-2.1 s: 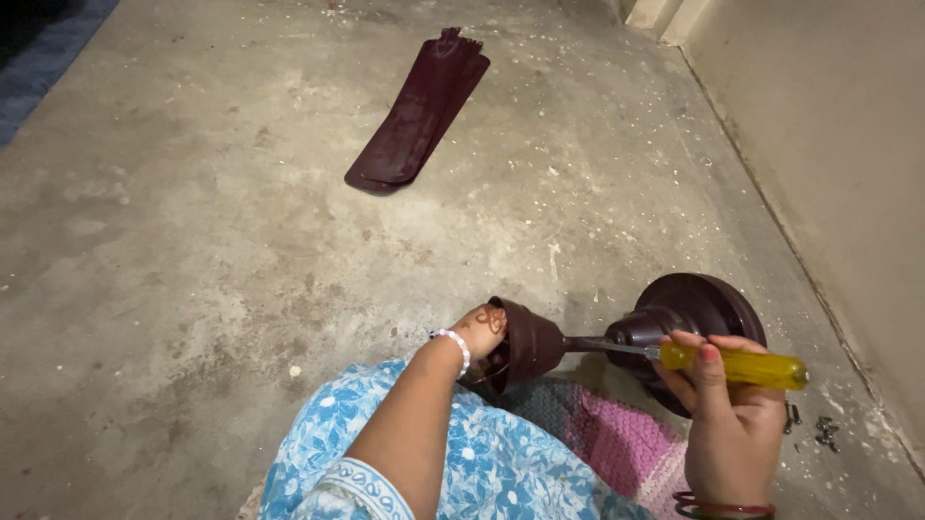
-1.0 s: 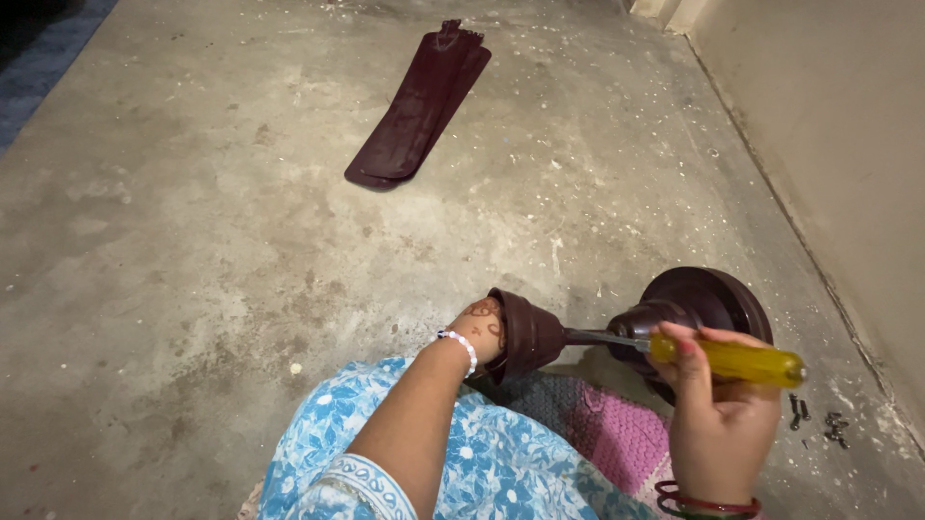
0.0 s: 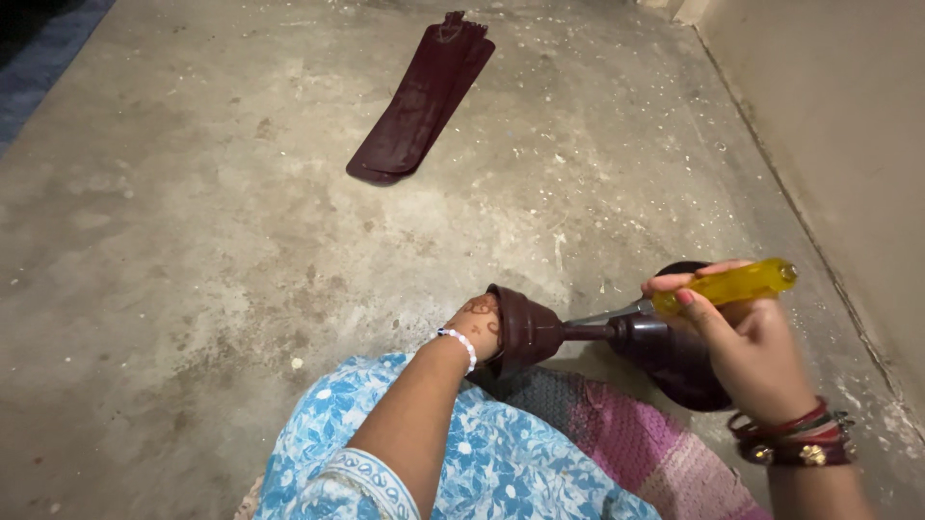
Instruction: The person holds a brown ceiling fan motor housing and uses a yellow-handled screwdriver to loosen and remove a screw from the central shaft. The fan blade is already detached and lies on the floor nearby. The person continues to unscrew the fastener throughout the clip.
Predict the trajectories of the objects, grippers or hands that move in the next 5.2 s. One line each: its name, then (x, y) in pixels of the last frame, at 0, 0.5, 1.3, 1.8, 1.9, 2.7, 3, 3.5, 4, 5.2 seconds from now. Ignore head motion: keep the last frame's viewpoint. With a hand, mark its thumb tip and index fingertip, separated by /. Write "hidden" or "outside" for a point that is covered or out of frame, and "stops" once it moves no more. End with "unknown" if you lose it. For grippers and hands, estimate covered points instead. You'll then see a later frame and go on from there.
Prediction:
yellow-handled screwdriver: (668, 302) (596, 347) (647, 395) (660, 416) (660, 414) (665, 399) (661, 398) (658, 400) (658, 398) (622, 351)
left hand: (505, 322)/(508, 322) (497, 323)/(499, 317) (514, 324)/(514, 325) (522, 332)/(524, 329) (518, 330)/(521, 326) (507, 328)/(513, 325) (510, 322)/(515, 324) stops
right hand: (690, 293)/(691, 277) (586, 367)/(580, 348) (677, 349)/(669, 354) (660, 427)/(655, 422) (646, 440)/(638, 425) (640, 414)/(617, 357) (639, 414)/(618, 364) (636, 416)/(617, 368) (644, 417)/(624, 371) (659, 382)/(609, 340)

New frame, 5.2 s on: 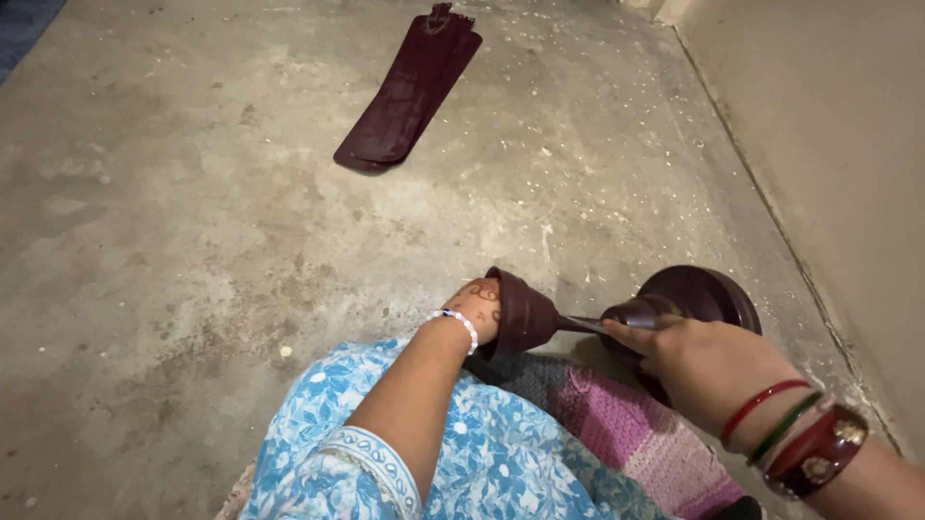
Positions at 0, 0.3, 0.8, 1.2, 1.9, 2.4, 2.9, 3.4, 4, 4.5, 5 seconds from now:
yellow-handled screwdriver: (614, 334) (608, 309) (638, 366) (630, 375) (625, 372) (636, 365) (630, 336) (625, 327) (757, 373) (701, 390) (741, 359)
brown ceiling fan motor housing with shaft: (629, 321) (634, 316) (634, 331) (633, 343) (632, 339) (636, 339) (630, 329) (635, 311) (638, 321) stops
right hand: (650, 362)/(602, 323) (642, 343)/(604, 300) (636, 379)/(611, 336) (635, 394)/(606, 350) (639, 398)/(614, 362) (651, 386)/(625, 353) (663, 354)/(609, 337) (649, 348)/(617, 326) (637, 346)/(599, 308) (702, 346)/(666, 319) (691, 333)/(670, 335)

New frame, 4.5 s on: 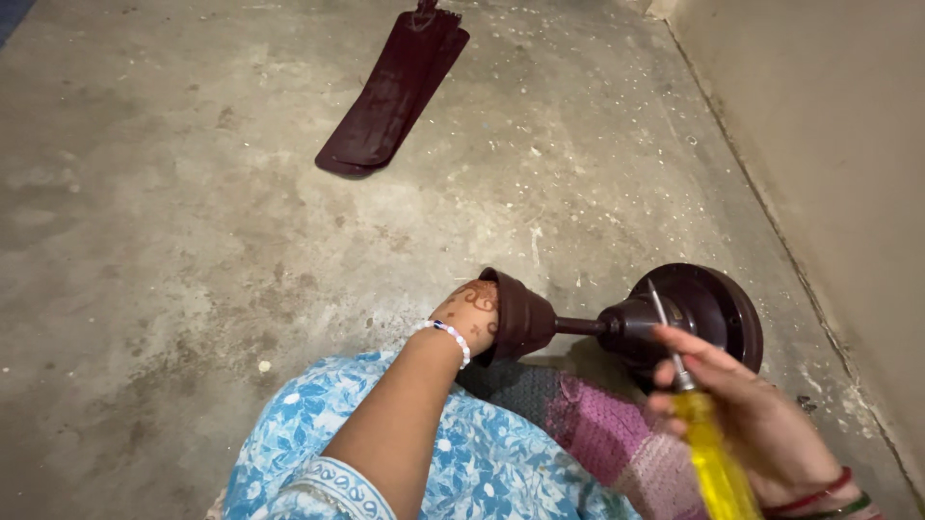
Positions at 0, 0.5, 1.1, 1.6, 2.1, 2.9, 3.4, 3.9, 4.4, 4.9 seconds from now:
yellow-handled screwdriver: (689, 400) (730, 367) (683, 359) (683, 349) (683, 351) (670, 350) (684, 364) (703, 356) (702, 365) (682, 352)
brown ceiling fan motor housing with shaft: (626, 328) (625, 332) (623, 331) (624, 333) (623, 333) (620, 337) (625, 343) stops
right hand: (689, 354)/(653, 326) (679, 341)/(658, 342) (623, 336)/(621, 338) (624, 333)/(624, 336) (625, 330)/(625, 331) (622, 328)/(633, 313) (667, 324)/(665, 339) (724, 353)/(735, 328) (784, 339)/(772, 353) (731, 335)/(728, 357)

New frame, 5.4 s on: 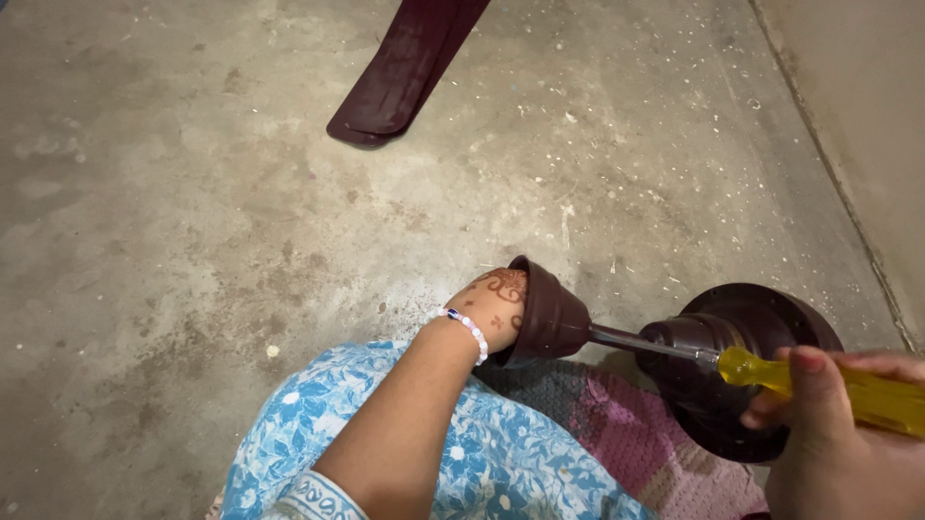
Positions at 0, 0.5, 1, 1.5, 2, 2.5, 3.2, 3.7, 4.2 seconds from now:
yellow-handled screwdriver: (737, 367) (734, 349) (749, 351) (738, 350) (722, 352) (710, 336) (705, 324) (692, 291) (719, 355)
brown ceiling fan motor housing with shaft: (665, 351) (668, 347) (668, 348) (670, 349) (667, 347) (661, 348) (658, 326) (666, 336) (667, 348)
right hand: (815, 344)/(845, 362) (799, 365)/(806, 322) (817, 359)/(834, 336) (804, 362)/(823, 334) (763, 376)/(787, 339) (740, 350)/(773, 314) (732, 345)/(744, 307) (734, 301)/(717, 273) (744, 367)/(760, 345)

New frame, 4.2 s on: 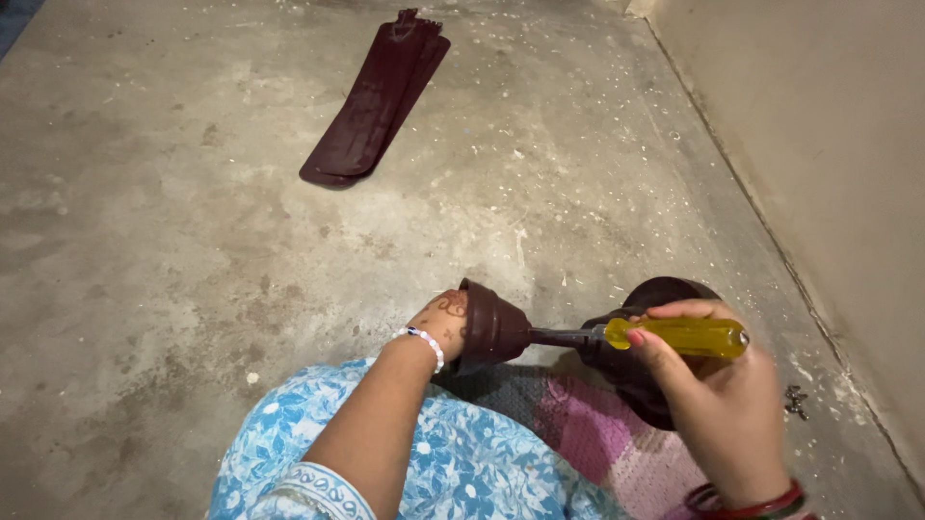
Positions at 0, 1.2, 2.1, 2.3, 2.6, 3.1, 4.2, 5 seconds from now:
yellow-handled screwdriver: (626, 335) (631, 330) (540, 372) (536, 412) (536, 412) (584, 387) (672, 354) (632, 317)
brown ceiling fan motor housing with shaft: (606, 345) (604, 334) (605, 319) (602, 323) stops
left hand: (474, 321)/(476, 322) (475, 321)/(478, 323) (477, 322)/(480, 316) (472, 321)/(479, 318) (470, 320)/(478, 318) (487, 329)/(484, 328) stops
right hand: (640, 339)/(652, 322) (655, 323)/(668, 316) (606, 349)/(605, 350) (632, 356)/(633, 354) (573, 440)/(558, 429) (563, 425)/(553, 415) (852, 334)/(776, 344) (743, 298)/(713, 314)

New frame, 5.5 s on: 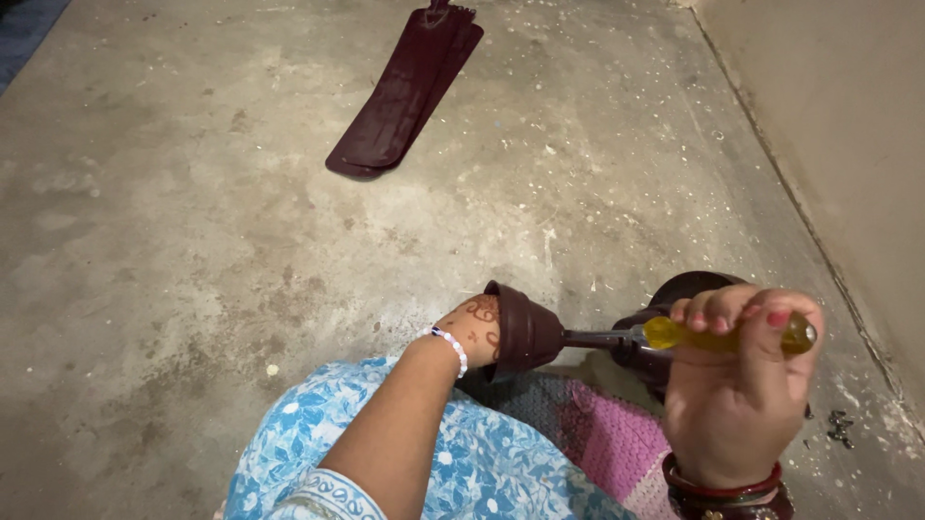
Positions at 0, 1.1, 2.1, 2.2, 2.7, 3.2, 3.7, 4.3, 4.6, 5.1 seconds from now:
yellow-handled screwdriver: (665, 334) (650, 296) (698, 337) (690, 346) (681, 351) (667, 354) (663, 341) (669, 361) (669, 342) (672, 359)
brown ceiling fan motor housing with shaft: (634, 341) (629, 321) (642, 333) stops
right hand: (773, 316)/(744, 343) (774, 219)/(726, 289) (791, 351)/(794, 327) (781, 357)/(784, 336) (766, 364)/(769, 341) (709, 360)/(741, 351) (723, 355)/(724, 338) (722, 389)/(741, 380) (704, 352)/(737, 340) (721, 394)/(762, 398)

